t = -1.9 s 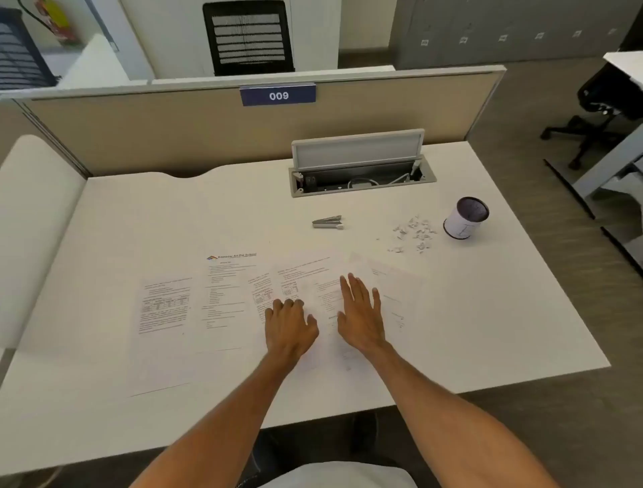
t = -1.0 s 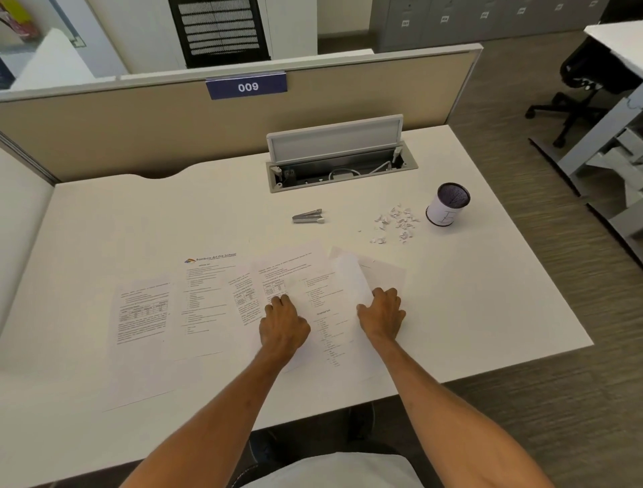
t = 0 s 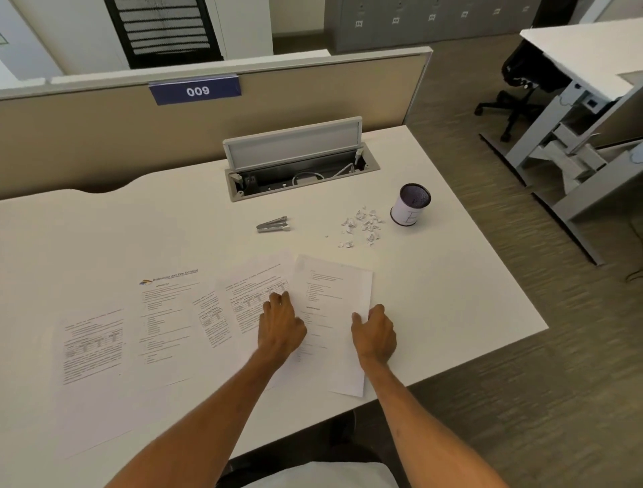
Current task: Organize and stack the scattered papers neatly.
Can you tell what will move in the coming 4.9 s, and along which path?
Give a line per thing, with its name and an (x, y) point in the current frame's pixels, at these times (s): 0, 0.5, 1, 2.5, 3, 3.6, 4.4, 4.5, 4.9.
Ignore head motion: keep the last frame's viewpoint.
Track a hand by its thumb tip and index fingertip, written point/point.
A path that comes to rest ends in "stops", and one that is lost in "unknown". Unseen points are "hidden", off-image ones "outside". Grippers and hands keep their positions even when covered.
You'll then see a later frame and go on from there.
white sheet with printed list: (330, 320) (326, 315) (289, 308) (269, 310) (256, 324) (252, 326) (211, 315) (195, 318) (176, 318)
left hand: (293, 321)/(286, 301) (294, 297)/(296, 302) (245, 297)/(252, 307) (234, 315)/(237, 311) (221, 336)/(207, 325) (217, 329)/(207, 317) (160, 315)/(153, 306) (144, 318)/(134, 312) (137, 319)/(122, 310)
right hand: (356, 314)/(367, 319) (356, 309)/(369, 313) (320, 286)/(323, 287) (295, 285)/(305, 272) (271, 294)/(276, 291) (271, 305)/(280, 285) (245, 292)/(251, 296) (231, 295)/(238, 300) (214, 297)/(215, 301)

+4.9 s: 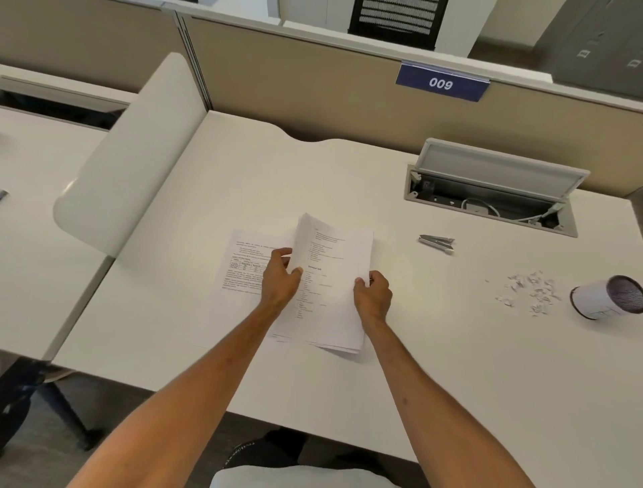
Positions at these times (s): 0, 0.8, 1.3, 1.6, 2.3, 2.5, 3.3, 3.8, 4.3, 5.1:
white sheet with printed list: (325, 285) (327, 286) (323, 278) (282, 269) (269, 292) (271, 291) (318, 282) (386, 268) (395, 271) (401, 273)
left hand: (298, 269)/(288, 254) (304, 276)/(289, 261) (299, 258)/(292, 249) (256, 251)/(254, 242) (231, 272)/(231, 252) (240, 274)/(234, 251) (289, 257)/(287, 250) (359, 250)/(353, 244) (359, 271)/(362, 255) (370, 268)/(366, 244)
right hand: (362, 283)/(365, 288) (353, 291)/(366, 283) (349, 268)/(365, 262) (320, 265)/(329, 269) (298, 288)/(311, 286) (289, 292)/(309, 286) (348, 277)/(374, 263) (412, 267)/(412, 258) (427, 277)/(429, 266) (415, 294)/(421, 284)

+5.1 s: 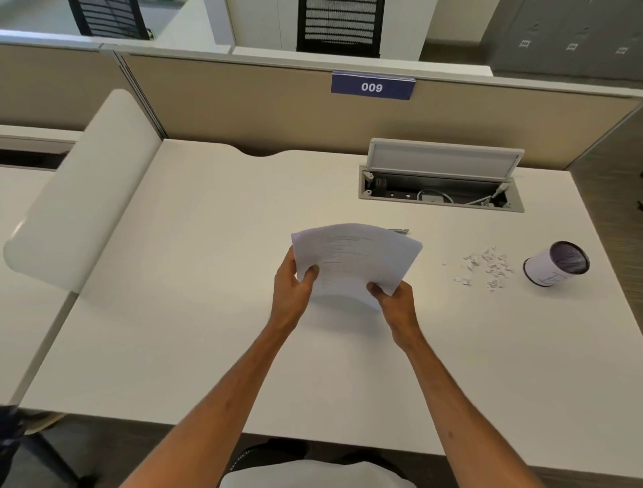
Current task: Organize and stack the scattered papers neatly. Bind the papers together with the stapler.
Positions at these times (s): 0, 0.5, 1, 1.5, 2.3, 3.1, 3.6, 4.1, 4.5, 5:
white sheet with printed list: (350, 267) (352, 262) (353, 269) (346, 278) (355, 266) (361, 296) (371, 289) (357, 315) stops
left hand: (316, 266)/(312, 244) (319, 247)/(316, 232) (312, 247)/(320, 217) (303, 265)/(303, 265) (306, 272)/(309, 264) (324, 276)/(320, 278) (321, 244)/(332, 252) (337, 279)/(343, 278) stops
right hand: (368, 285)/(371, 275) (367, 279)/(371, 267) (383, 262)/(380, 251) (383, 289)/(380, 274) (392, 279)/(396, 269) (398, 267)/(396, 263) (394, 275)/(390, 274) (382, 298)/(382, 299) (413, 256)/(413, 246) (404, 243)/(401, 236)

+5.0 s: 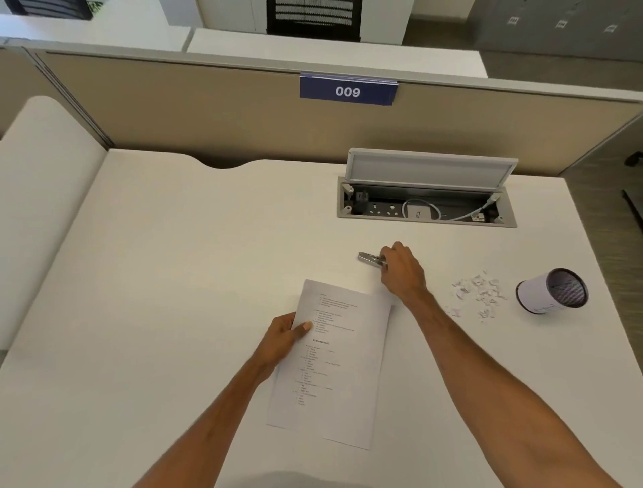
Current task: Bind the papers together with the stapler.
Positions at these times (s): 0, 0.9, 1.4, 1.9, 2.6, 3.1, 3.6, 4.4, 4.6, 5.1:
white sheet with printed list: (333, 360) (342, 390) (340, 398) (333, 387) (328, 384) (328, 380) (323, 394) (339, 404) (332, 404) (347, 375)
small silver stapler: (374, 261) (368, 288) (348, 306) (337, 304) (338, 295) (334, 295) (331, 295) (338, 298) (388, 253) (379, 267)
left hand: (312, 321)/(317, 323) (321, 347)/(327, 347) (319, 358)/(328, 356) (315, 351)/(325, 349) (316, 350)/(324, 343) (317, 333)/(311, 308) (316, 333)/(305, 314) (311, 338)/(306, 341) (310, 344)/(302, 351) (310, 341)/(307, 346)
right hand: (388, 270)/(385, 262) (349, 309)/(353, 286) (333, 331)/(334, 301) (325, 330)/(325, 300) (324, 320)/(326, 297) (319, 326)/(321, 296) (316, 332)/(318, 295) (328, 337)/(326, 301) (371, 277)/(376, 262) (387, 291)/(390, 280)

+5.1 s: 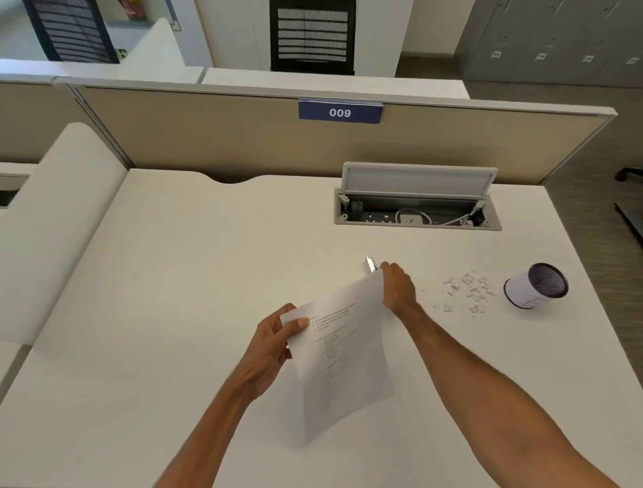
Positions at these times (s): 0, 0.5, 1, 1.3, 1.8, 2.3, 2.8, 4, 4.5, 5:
white sheet with printed list: (342, 352) (333, 344) (341, 357) (342, 368) (346, 386) (344, 392) (371, 385) (400, 339) (395, 372) (382, 376)
left hand: (307, 320)/(305, 329) (310, 303)/(312, 308) (320, 301)/(313, 301) (323, 317)/(314, 324) (324, 330)/(324, 328) (328, 325)/(325, 323) (367, 325)/(360, 329) (401, 314)/(381, 239) (389, 289)/(376, 278) (375, 285)/(377, 293)
right hand: (381, 287)/(384, 277) (372, 263)/(356, 278) (328, 290)/(331, 286) (325, 307)/(329, 307) (331, 318)/(335, 317) (340, 313)/(344, 315) (374, 314)/(373, 313) (389, 304)/(376, 300) (395, 271)/(388, 273) (406, 284)/(400, 290)

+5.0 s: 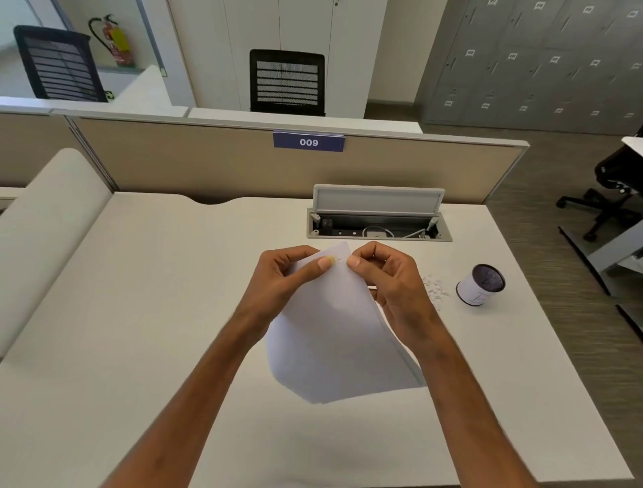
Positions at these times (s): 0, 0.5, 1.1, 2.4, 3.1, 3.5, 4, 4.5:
white sheet with printed list: (337, 332) (339, 341) (294, 359) (300, 370) stops
small silver stapler: (330, 269) (330, 269) (330, 269) (325, 271) (296, 296) (293, 302) (296, 305) (301, 303)
left hand: (328, 257)/(331, 266) (322, 256)/(327, 271) (279, 278)/(273, 293) (283, 300)/(280, 313) (283, 300)/(283, 315) (284, 300)/(287, 312) (285, 301)/(290, 310) (290, 300)/(294, 310)
right hand: (353, 257)/(349, 263) (350, 257)/(346, 262) (323, 318)/(331, 327) (329, 281)/(332, 277) (296, 307)/(301, 308) (297, 312)/(299, 312) (298, 315)/(300, 312) (300, 310)/(305, 310)

